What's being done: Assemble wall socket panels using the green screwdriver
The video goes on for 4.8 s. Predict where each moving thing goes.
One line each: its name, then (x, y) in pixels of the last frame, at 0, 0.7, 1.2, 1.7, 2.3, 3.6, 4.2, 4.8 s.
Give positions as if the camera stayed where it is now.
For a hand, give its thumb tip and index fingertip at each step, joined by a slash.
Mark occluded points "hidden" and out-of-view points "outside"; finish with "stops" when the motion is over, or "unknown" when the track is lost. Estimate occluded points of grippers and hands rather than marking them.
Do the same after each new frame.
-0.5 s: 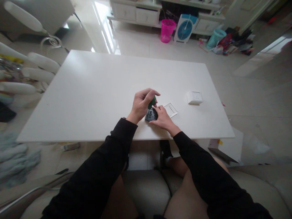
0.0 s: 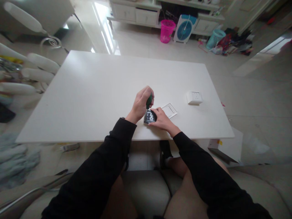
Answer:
green-handled screwdriver: (149, 102) (151, 104) (149, 104) (149, 104) (147, 103) (134, 98) (145, 118) (147, 117)
switch base with black inner plate: (151, 117) (150, 118) (151, 117) (151, 117) (150, 117) (151, 114) (162, 103) (159, 105)
left hand: (151, 87)/(153, 98) (154, 89)/(155, 100) (152, 89)/(154, 100) (153, 91)/(154, 100) (149, 88)/(152, 100) (131, 76)/(137, 90) (149, 105)/(149, 105) (151, 104)/(153, 103)
right hand: (148, 125)/(149, 110) (148, 125)/(149, 111) (148, 125)/(148, 110) (148, 125)/(148, 111) (148, 125)/(148, 111) (150, 120)/(151, 108) (160, 107)/(162, 99) (161, 108)/(159, 101)

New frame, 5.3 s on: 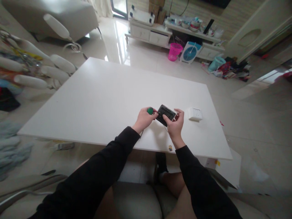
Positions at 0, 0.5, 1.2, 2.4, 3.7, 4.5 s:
green-handled screwdriver: (148, 116) (151, 117) (149, 118) (143, 112) (139, 117) hidden
switch base with black inner plate: (167, 116) (165, 117) (161, 120) (159, 122) (154, 128) (154, 128)
white square cover frame: hidden hidden hidden hidden (170, 119) (184, 130)
left hand: (158, 114)/(157, 113) (156, 118)/(159, 118) (152, 121)/(153, 121) (148, 115)/(147, 113) (139, 119)/(140, 117) (144, 121)/(148, 114)
right hand: (165, 115)/(174, 110) (164, 115)/(172, 112) (160, 117)/(167, 115) (159, 121)/(166, 114) (168, 123)/(172, 115) (174, 125)/(172, 122)

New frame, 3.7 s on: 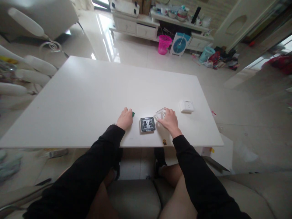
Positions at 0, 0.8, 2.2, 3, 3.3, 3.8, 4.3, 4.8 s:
green-handled screwdriver: (130, 116) hidden (124, 121) stops
white square cover frame: (162, 114) (175, 124) stops
white rocker button: hidden (167, 117) (149, 123) stops
left hand: (131, 117)/(132, 115) (136, 118)/(140, 111) (141, 132)/(148, 118) (143, 132)/(147, 119) (143, 131)/(147, 119) (144, 131)/(147, 121) (142, 132)/(146, 121) (142, 132)/(148, 118)
right hand: (161, 119)/(164, 110) (167, 120)/(166, 117) (150, 121)/(148, 118) (147, 130)/(145, 119) (147, 130)/(146, 121) (147, 129)/(147, 121) (148, 128)/(148, 119) (158, 122)/(157, 119)

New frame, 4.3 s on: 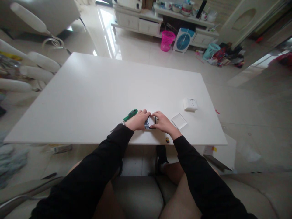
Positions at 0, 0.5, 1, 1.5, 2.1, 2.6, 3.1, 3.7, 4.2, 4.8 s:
white square cover frame: (179, 122) (179, 122) (179, 122) (179, 122) (179, 122) (179, 122) (179, 122) (179, 122) (178, 120) (166, 112)
white rocker button: hidden (160, 118) (152, 112) (151, 113) (147, 121) stops
left hand: (145, 129)/(149, 118) (145, 129)/(151, 116) (152, 112)/(151, 113) (151, 117)/(148, 115) (144, 119)/(144, 116) (145, 122)/(145, 116) (145, 122)/(145, 115) (145, 122)/(145, 116) (144, 118)/(144, 113) (147, 116)/(148, 108)
right hand: (151, 125)/(151, 117) (161, 120)/(160, 117) (154, 116)/(155, 112) (148, 118)/(150, 110) (147, 127)/(144, 118) (146, 127)/(144, 118) (146, 127)/(145, 118) (160, 119)/(161, 110) (173, 122)/(173, 116) (161, 116)/(166, 104)

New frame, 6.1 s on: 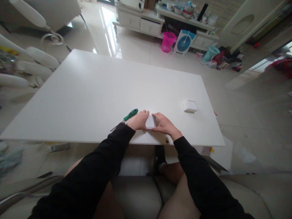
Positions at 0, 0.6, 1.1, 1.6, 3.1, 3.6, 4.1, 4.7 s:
switch base with black inner plate: (150, 122) (150, 122) (150, 123) (150, 122) (191, 119) (190, 118) stops
white square cover frame: (150, 122) (150, 121) (150, 122) (151, 122) (191, 119) (191, 118) stops
right hand: (152, 130)/(150, 116) (151, 130)/(150, 117) (151, 130)/(150, 116) (150, 130)/(150, 118) (189, 122)/(191, 115) (190, 122)/(191, 114) (188, 122)/(190, 113) (189, 120)/(194, 114)

